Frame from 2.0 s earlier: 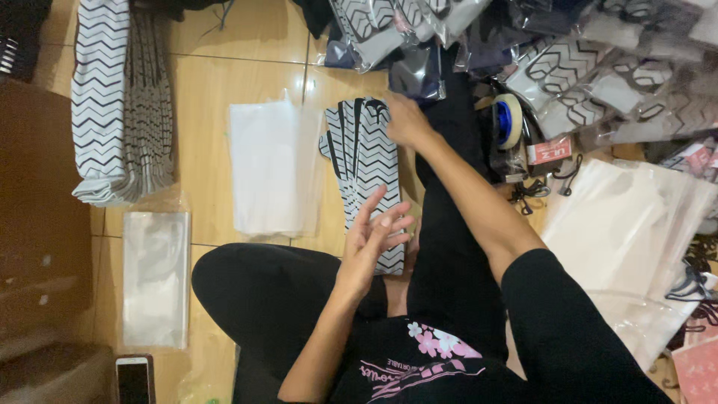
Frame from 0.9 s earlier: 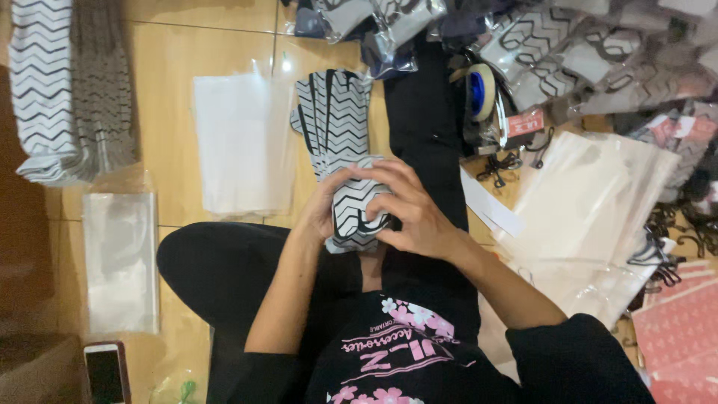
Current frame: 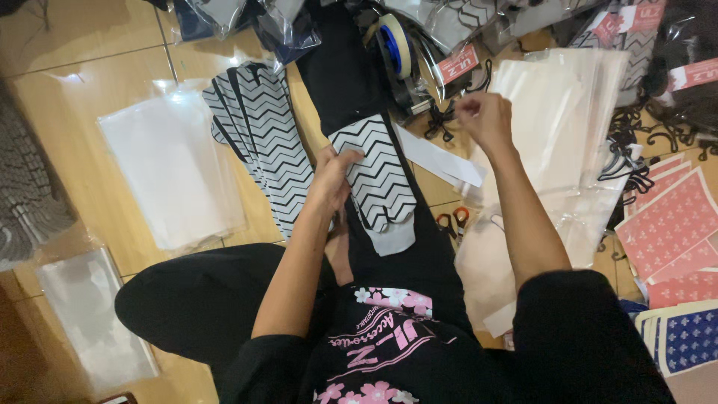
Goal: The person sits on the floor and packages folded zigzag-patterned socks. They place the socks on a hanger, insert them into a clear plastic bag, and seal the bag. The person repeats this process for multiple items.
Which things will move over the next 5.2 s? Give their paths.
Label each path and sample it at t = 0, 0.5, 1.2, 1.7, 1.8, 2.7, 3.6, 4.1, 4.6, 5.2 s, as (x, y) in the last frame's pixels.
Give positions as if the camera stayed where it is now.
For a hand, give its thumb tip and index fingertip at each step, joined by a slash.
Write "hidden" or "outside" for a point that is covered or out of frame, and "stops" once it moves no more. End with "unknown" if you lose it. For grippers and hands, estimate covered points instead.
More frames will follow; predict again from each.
grey zigzag sock pair: (376, 180) (384, 188) (358, 207) (391, 231) (393, 233) (392, 234) (394, 235) (402, 230) (406, 226) (400, 227)
small black plastic hanger: (451, 112) (400, 110) (375, 148) (362, 169) (361, 169) (360, 167) (366, 164) (370, 154) (370, 154) (362, 156)
pink floral paper label band: (440, 158) (440, 158) (434, 163) (431, 166) (433, 165) (460, 176) (387, 205) (389, 199) (399, 195) (388, 199)
left hand: (363, 153)/(358, 141) (373, 155)/(368, 168) (399, 234)/(313, 175) (360, 209)/(363, 179) (365, 196)/(367, 178) (363, 197)/(356, 181) (367, 206)/(369, 196) (380, 193)/(373, 192) (382, 191)/(375, 194) (375, 190)/(368, 192)
right hand: (458, 114)/(455, 108) (404, 115)/(411, 102) (374, 227)/(384, 146) (446, 173)/(452, 161) (449, 173)/(450, 166) (462, 159)/(462, 152) (410, 198)/(404, 186) (392, 186)/(394, 185) (423, 115)/(426, 120) (387, 194)/(420, 196)

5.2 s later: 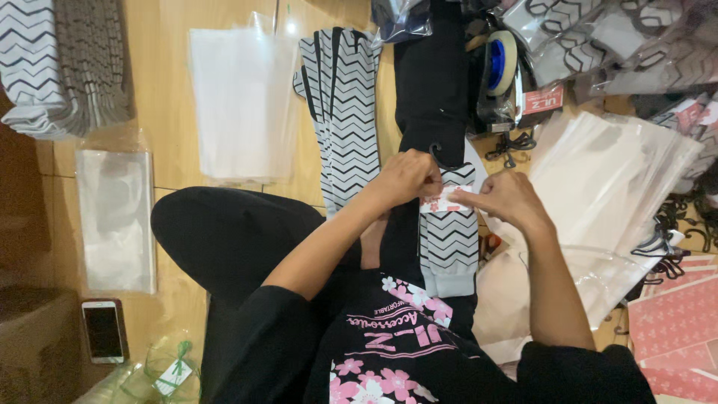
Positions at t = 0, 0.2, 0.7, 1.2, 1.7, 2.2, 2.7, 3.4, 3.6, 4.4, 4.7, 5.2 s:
grey zigzag sock pair: (449, 230) (451, 229) (447, 230) (447, 231) (483, 207) (431, 219) (459, 209) (459, 206) (455, 213) (429, 185) (426, 173) (418, 127)
small black plastic hanger: (436, 151) (438, 151) (437, 151) (443, 157) (422, 155) (388, 152) (416, 145) (422, 130) (428, 147) hidden hidden hidden
pink floral paper label band: (447, 200) (450, 200) (445, 198) (440, 202) (483, 191) (427, 215) (458, 202) (458, 199) (450, 210) (431, 177) (417, 139) (400, 102)
clear plastic bag: hidden hidden hidden (268, 90) (211, 119) (328, 121) (353, 121) (384, 114) (401, 107) (414, 95) (418, 107) (411, 115)
left hand: (438, 187)/(429, 188) (441, 188)/(433, 188) (435, 181)/(435, 159) (280, 144)/(264, 123) (245, 133)/(232, 133) (335, 133)/(317, 111) (367, 148)/(353, 107) (381, 153)/(372, 100) (404, 186)/(413, 113) (427, 147)/(426, 132) (430, 157)/(423, 141) (476, 197)/(448, 169)
right hand: (453, 194)/(482, 206) (476, 200)/(499, 201) (445, 205)/(466, 199) (409, 219)/(452, 190) (486, 204)/(511, 175) (439, 216)/(447, 172) (472, 200)/(497, 143) (470, 196)/(511, 128) (457, 206)/(491, 129) (434, 192)/(449, 198) (442, 190)/(448, 200) (453, 192)/(473, 150)

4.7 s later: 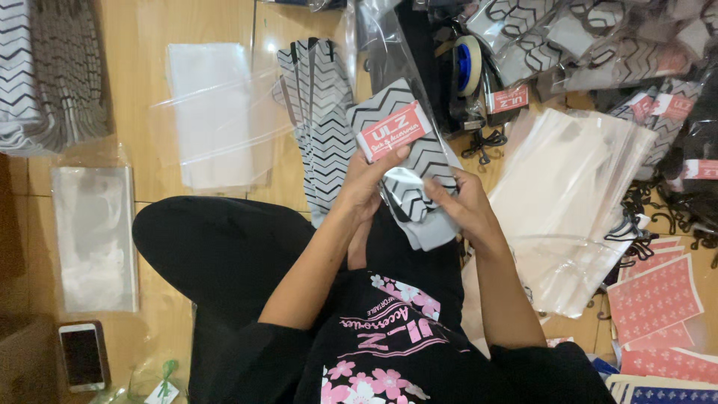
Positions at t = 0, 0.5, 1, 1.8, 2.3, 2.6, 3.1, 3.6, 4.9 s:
grey zigzag sock pair: (404, 163) (394, 121) (476, 201) (433, 230) (428, 120) (448, 123) (459, 112) (420, 131) outside
small black plastic hanger: hidden hidden hidden (422, 176) (319, 134) hidden hidden hidden hidden
pink floral paper label band: (394, 131) (375, 98) (482, 204) (436, 229) (387, 131) (393, 147) (415, 118) (432, 93) outside
clear plastic bag: (393, 101) (386, 110) (478, 190) (433, 225) (429, 120) (463, 120) (461, 114) (421, 131) outside
left hand: (407, 147)/(399, 134) (452, 182)/(425, 160) (457, 276)/(441, 178) (421, 179)/(414, 171) (308, 142)/(311, 141) (335, 148)/(334, 140) (424, 137)/(425, 126) (396, 162)/(386, 169) (367, 117)/(359, 77)
right hand: (419, 177)/(426, 188) (431, 182)/(448, 142) (511, 142)/(521, 140) (431, 181)/(435, 172) (452, 184)/(465, 154) (523, 133)/(550, 103) (493, 148)/(513, 143) (469, 109)/(478, 111) (676, 21)/outside

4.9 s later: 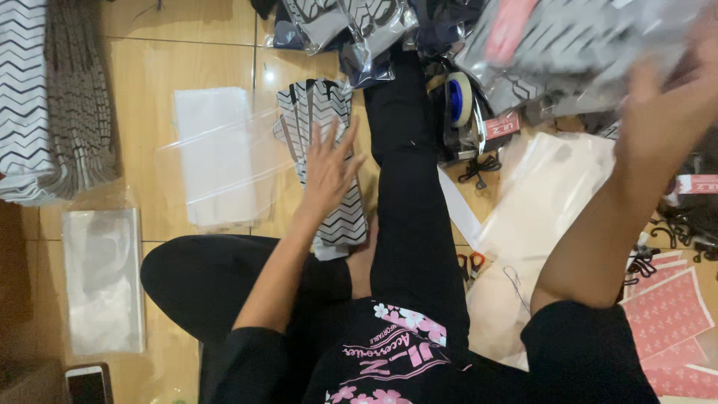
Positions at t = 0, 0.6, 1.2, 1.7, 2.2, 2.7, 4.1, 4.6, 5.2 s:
grey zigzag sock pair: (572, 34) (484, 69) (428, 91) stops
grey zigzag sock pair: (340, 185) (332, 161) (341, 173) (341, 181) (436, 163) (431, 224) (435, 226) stops
stack of zigzag socks: (309, 146) (308, 150) (328, 173) (341, 164) stops
pink floral paper label band: (510, 28) hidden hidden hidden hidden outside hidden hidden hidden
clear plastic bag: (572, 36) (485, 70) (429, 92) stops
small black plastic hanger: hidden hidden hidden hidden hidden hidden (445, 195) (462, 195) (462, 194)
tangled black plastic hangers: hidden hidden hidden hidden hidden hidden (458, 190) (474, 194) (482, 208)
left hand: (365, 156)/(355, 118) (314, 178)/(274, 166) (348, 217)/(305, 179) (352, 197)/(310, 159) (425, 264)/(395, 211) (427, 207)/(434, 193) (437, 174)/(433, 201) (448, 204)/(423, 214) (445, 200)/(422, 208)
right hand: (647, 65)/outside (318, 130)/(343, 121) (350, 136)/(383, 106) (380, 116)/(375, 106) (475, 55)/(464, 44) (454, 72)/(459, 61) (469, 210)/(472, 202) (483, 198)/(484, 189) (502, 201)/(493, 196)

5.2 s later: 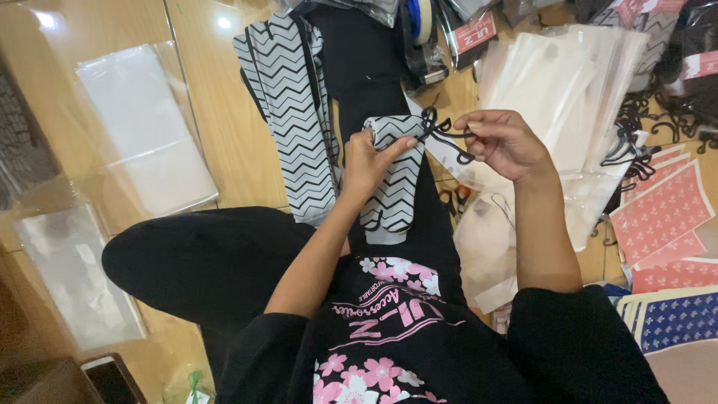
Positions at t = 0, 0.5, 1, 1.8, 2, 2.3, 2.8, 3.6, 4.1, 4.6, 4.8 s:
small black plastic hanger: (426, 128) (427, 132) (428, 131) (429, 134) (428, 132) (426, 131) (427, 134) (428, 132) (433, 139) (434, 149) (435, 150)
tangled black plastic hangers: (451, 140) (448, 143) (453, 140) (474, 122) (466, 128) (475, 126) (467, 140) (467, 128) (461, 127) (465, 130) (468, 130)
left hand: (407, 139)/(384, 153) (409, 136)/(381, 154) (402, 135)/(382, 154) (404, 135)/(374, 157) (400, 129)/(380, 154) (396, 133)/(377, 155) (397, 134)/(382, 152) (404, 137)/(384, 154) (411, 153)/(386, 165) (409, 156)/(381, 166) (415, 156)/(386, 167)
right hand: (472, 128)/(462, 123) (457, 128)/(456, 117) (462, 122)/(460, 121) (509, 113)/(502, 108) (488, 120)/(486, 117) (500, 120)/(504, 118) (467, 154)/(455, 120) (458, 124)/(459, 129) (455, 128)/(456, 130) (458, 126)/(459, 135) (464, 128)/(466, 135)

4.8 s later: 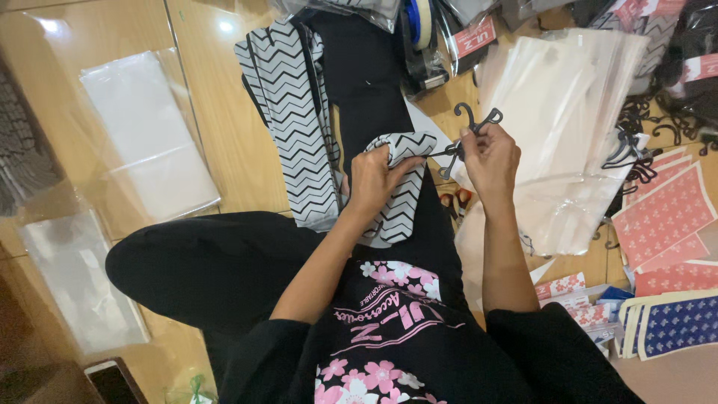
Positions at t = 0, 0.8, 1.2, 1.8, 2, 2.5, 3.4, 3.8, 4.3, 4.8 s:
grey zigzag sock pair: (398, 191) (390, 183) (397, 184) (397, 185) (392, 184) (390, 163) (398, 199) (403, 199) (401, 201) (410, 199)
small black plastic hanger: (438, 153) (428, 132) (414, 103) (413, 124) (416, 122) (398, 124) (371, 127) (374, 124) (375, 122) (389, 116)
tangled black plastic hangers: (470, 132) hidden hidden hidden hidden (472, 103) stops
pink floral paper label band: hidden hidden hidden hidden hidden (440, 146) (478, 108) (454, 165) (396, 173) (403, 166)
left hand: (417, 159)/(388, 170) (403, 144)/(383, 155) (403, 142)/(379, 162) (392, 140)/(381, 169) (391, 138)/(391, 160) (385, 179)/(358, 130) (378, 162)/(365, 148) (372, 157)/(373, 126) (381, 170)/(382, 160) (397, 152)/(391, 151)
right hand: (466, 130)/(468, 138) (446, 112)/(454, 77) (408, 106)/(413, 91) (421, 119)/(414, 123) (411, 135)/(404, 106) (454, 116)/(455, 105) (474, 132)/(479, 129) (430, 157)/(422, 138) (425, 161)/(416, 151) (413, 153)/(413, 151)

